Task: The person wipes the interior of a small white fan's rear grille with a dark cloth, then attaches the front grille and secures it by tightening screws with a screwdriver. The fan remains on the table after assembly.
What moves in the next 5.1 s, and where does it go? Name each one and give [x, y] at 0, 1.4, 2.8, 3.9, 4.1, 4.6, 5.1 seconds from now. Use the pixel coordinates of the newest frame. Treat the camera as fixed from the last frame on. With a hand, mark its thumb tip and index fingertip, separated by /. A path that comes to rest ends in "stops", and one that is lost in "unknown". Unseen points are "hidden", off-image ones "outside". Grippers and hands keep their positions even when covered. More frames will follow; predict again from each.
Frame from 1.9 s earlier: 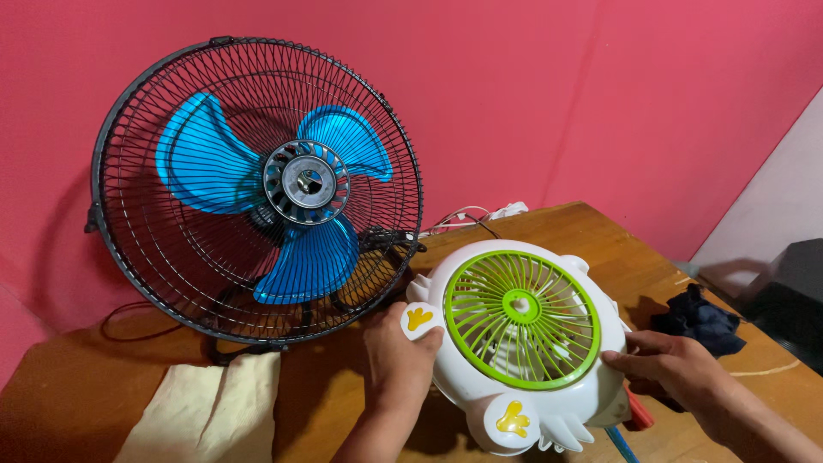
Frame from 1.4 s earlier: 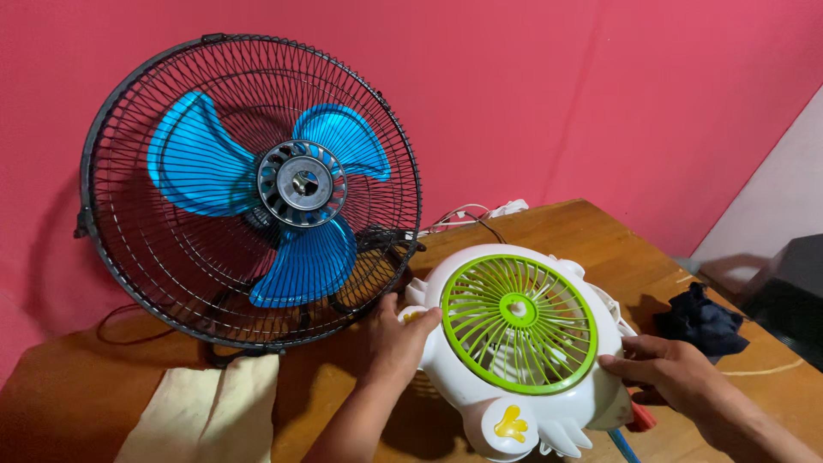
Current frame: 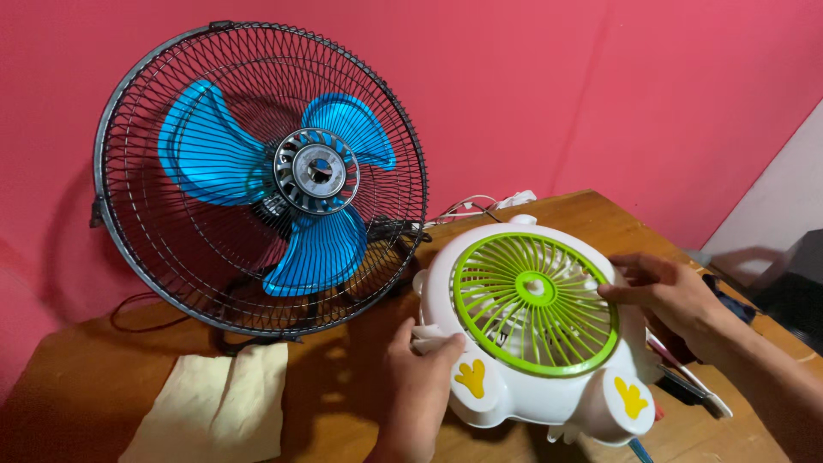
white front cover with green grille: [534, 304] [530, 306] [532, 314] [524, 316] [526, 317] [542, 329] [536, 311]
small white fan: [527, 337] [527, 337] [527, 337] [521, 342] [523, 342] [542, 345] [545, 286]
left hand: [457, 341]/[418, 322] [488, 420]/[475, 385] outside/[552, 442] [441, 268]/[431, 277] [419, 263]/[426, 282] [435, 281]/[431, 284] [417, 281]/[428, 277]
right hand: [608, 292]/[608, 271] [622, 355]/[629, 318] [626, 302]/[634, 272] [616, 394]/[614, 394] [618, 388]/[610, 388] [655, 394]/[617, 370] [644, 395]/[640, 319]

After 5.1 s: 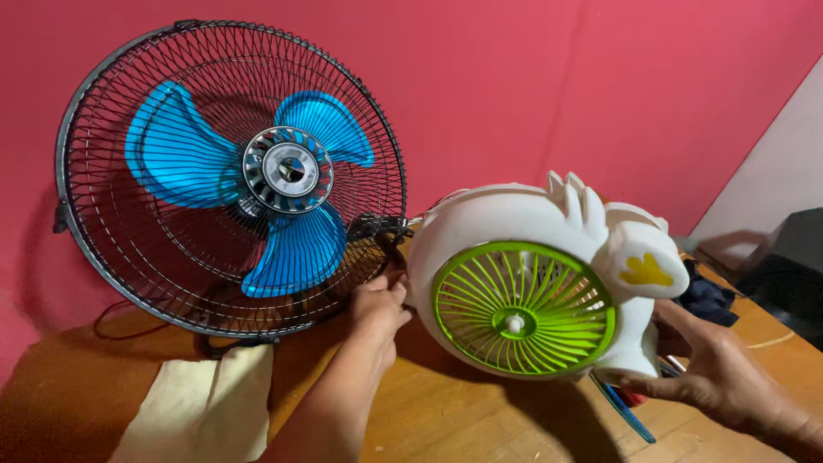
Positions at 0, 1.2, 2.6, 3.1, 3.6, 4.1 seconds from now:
small white fan: [525, 280] [491, 345] [483, 344] [492, 337] [492, 328] [489, 322]
left hand: [402, 282]/[413, 277] [386, 330]/[392, 313] [391, 337]/[392, 317] [399, 332]/[394, 313] [396, 334]/[401, 314] [405, 333]/[401, 325]
right hand: [626, 384]/[621, 310] [568, 359]/[568, 332] [561, 431]/[583, 346] [575, 405]/[591, 346] [572, 387]/[586, 332] [568, 368]/[578, 320]

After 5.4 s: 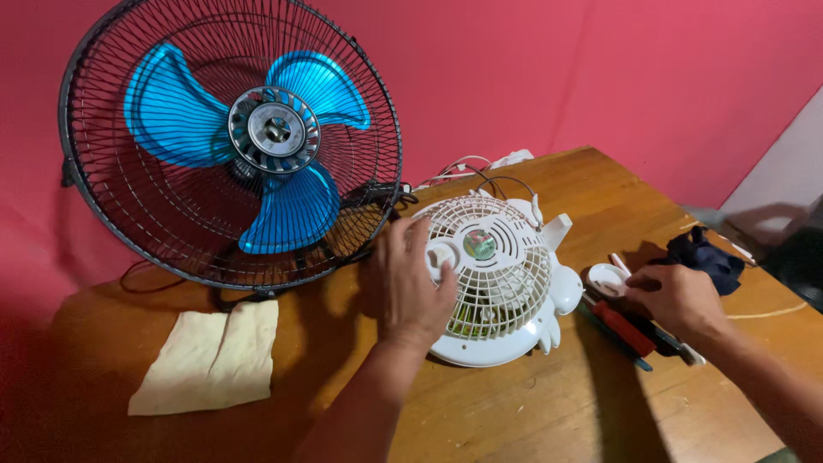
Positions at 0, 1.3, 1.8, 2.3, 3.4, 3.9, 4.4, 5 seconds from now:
small white fan: [481, 277] [466, 285] stops
black-handled screwdriver: [656, 340] [656, 340] [656, 340] [656, 340] [656, 340] [656, 340] [656, 340] [658, 309]
left hand: [445, 264]/[428, 222] [507, 231]/[484, 205] [527, 235]/[505, 211] [524, 239]/[502, 209] [528, 239]/[501, 208] [524, 238]/[501, 210] [521, 235]/[505, 214] [534, 245]/[505, 207]
right hand: [628, 292]/[634, 283] [635, 301]/[638, 305] [604, 307]/[599, 304] [584, 302]/[585, 299] [583, 304]/[590, 297] [580, 298]/[583, 292] [671, 344]/[675, 329] [670, 333]/[677, 321]

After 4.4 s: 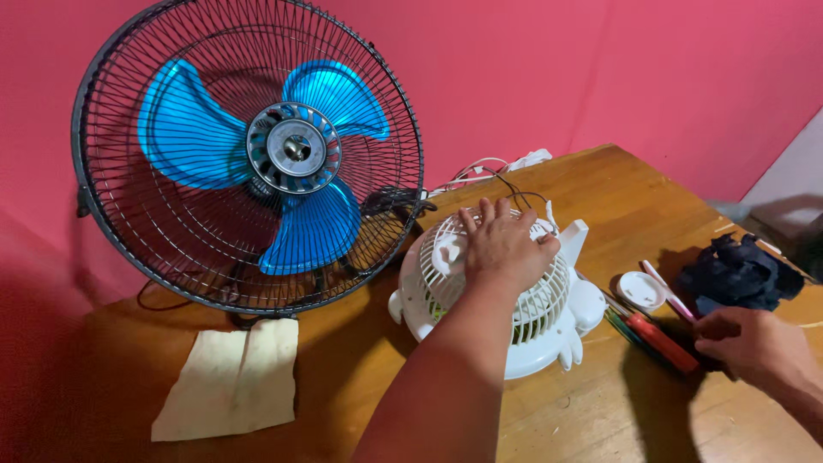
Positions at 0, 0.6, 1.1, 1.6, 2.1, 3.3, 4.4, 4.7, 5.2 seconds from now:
black-handled screwdriver: [682, 334] [692, 313] [722, 288] [696, 294] [665, 290] [632, 278] [620, 287] [626, 291] [626, 296]
left hand: [550, 239]/[530, 217] [564, 250]/[531, 211] [564, 262]/[537, 214] [567, 262]/[537, 213] stops
right hand: [703, 347]/[706, 331] [701, 336]/[708, 323] [725, 300]/[718, 271] [692, 301]/[690, 277] [666, 294]/[664, 269] [638, 275]/[651, 263] [628, 286]/[642, 274] [628, 285]/[642, 267] [628, 280]/[651, 278]

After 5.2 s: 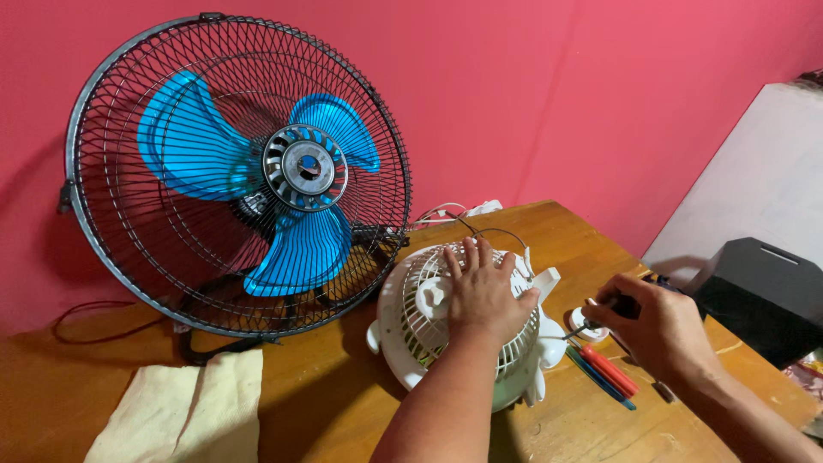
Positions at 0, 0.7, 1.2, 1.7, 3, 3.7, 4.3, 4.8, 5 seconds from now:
black-handled screwdriver: [601, 316] [598, 313] [591, 308] [596, 318] [585, 308] [581, 289] [574, 285] stops
left hand: [536, 291]/[506, 254] [535, 290]/[507, 254] [535, 292]/[506, 256] [536, 292]/[508, 254] [533, 287]/[505, 250] [527, 269]/[494, 244] [522, 267]/[488, 243] stops
right hand: [586, 311]/[603, 310] [577, 314]/[594, 302] [576, 310]/[579, 290] [573, 313]/[588, 314] [570, 315]/[579, 301] [562, 292]/[584, 288] [560, 294]/[570, 280] [560, 297]/[556, 285] [558, 296]/[566, 295]

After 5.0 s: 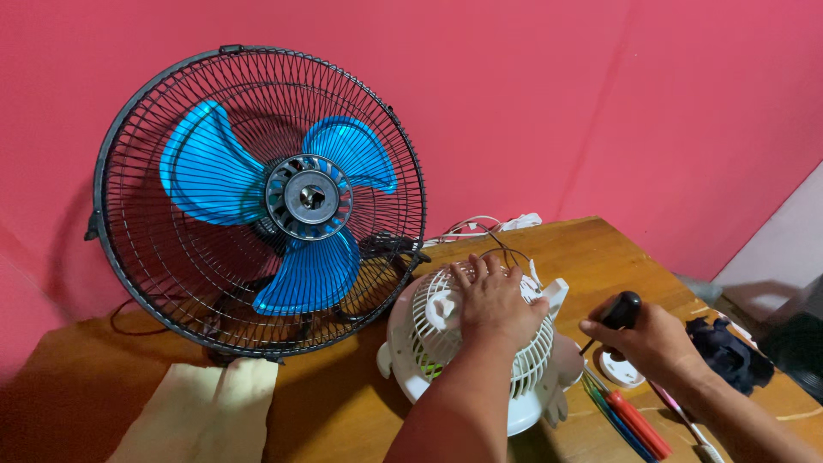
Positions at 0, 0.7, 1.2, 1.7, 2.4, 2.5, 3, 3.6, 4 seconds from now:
right hand: [590, 332]/[600, 331] [587, 327]/[581, 309] [586, 331]/[581, 317] [590, 327]/[587, 314] [588, 328]/[606, 331] [582, 326]/[597, 323] [578, 326]/[586, 326] [578, 322]/[580, 317] [584, 324]/[607, 326]

